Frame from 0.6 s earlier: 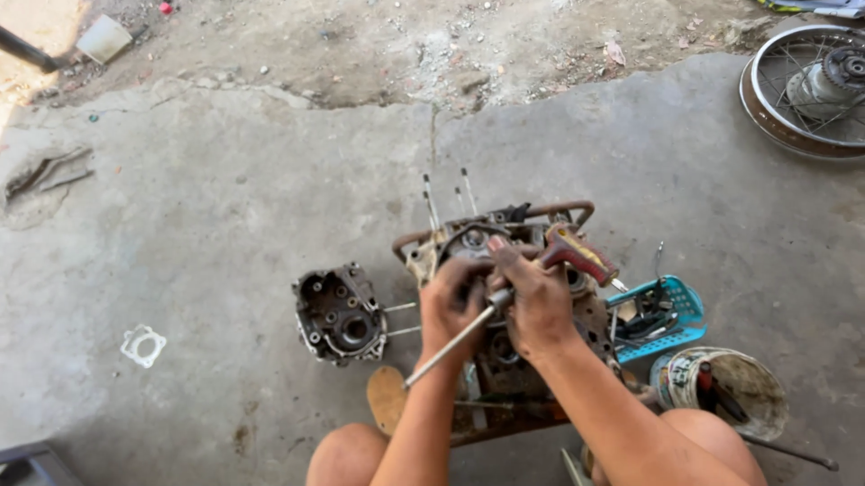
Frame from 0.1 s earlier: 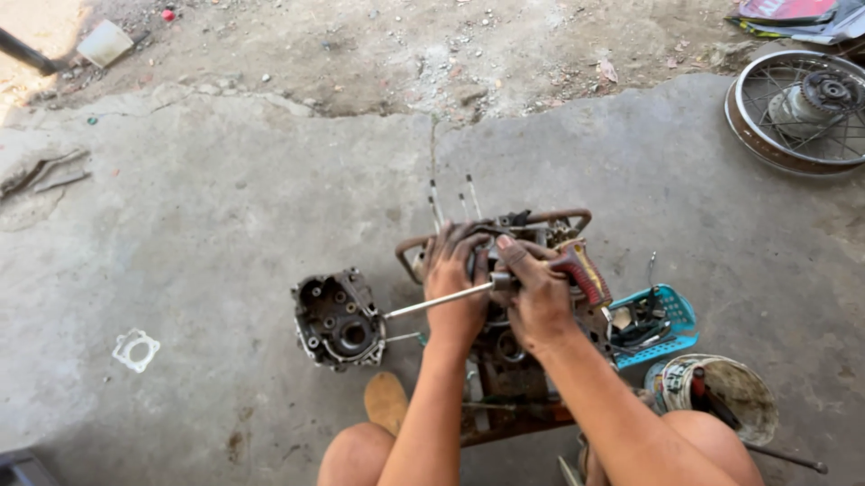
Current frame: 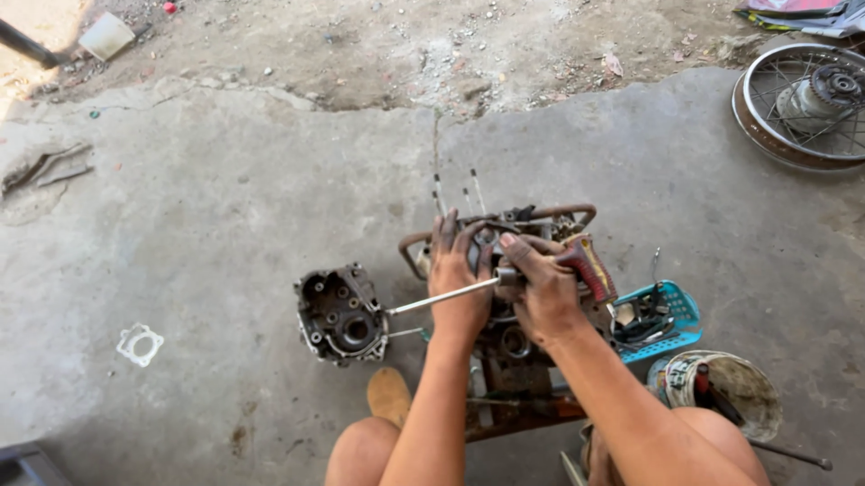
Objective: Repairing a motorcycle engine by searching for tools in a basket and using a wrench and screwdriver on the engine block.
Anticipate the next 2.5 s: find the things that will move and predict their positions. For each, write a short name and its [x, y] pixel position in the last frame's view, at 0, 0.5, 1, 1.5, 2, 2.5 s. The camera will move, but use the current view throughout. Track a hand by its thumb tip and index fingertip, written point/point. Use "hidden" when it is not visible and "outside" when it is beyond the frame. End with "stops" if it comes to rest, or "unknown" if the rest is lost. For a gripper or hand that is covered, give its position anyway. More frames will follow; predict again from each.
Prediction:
red-handled T-wrench with long steel shaft and socket: [511, 277] [510, 278] [504, 272] [521, 260] [518, 260] [524, 254]
left hand: [489, 252]/[484, 227] [486, 272]/[489, 232] [506, 296]/[495, 229] [490, 253]/[503, 255] [500, 260]/[522, 252] [455, 244]/[506, 255]
right hand: [508, 234]/[503, 252] [486, 249]/[495, 277] [515, 241]/[495, 259] [523, 257]/[515, 250] [537, 250]/[528, 243] [524, 300]/[539, 312]

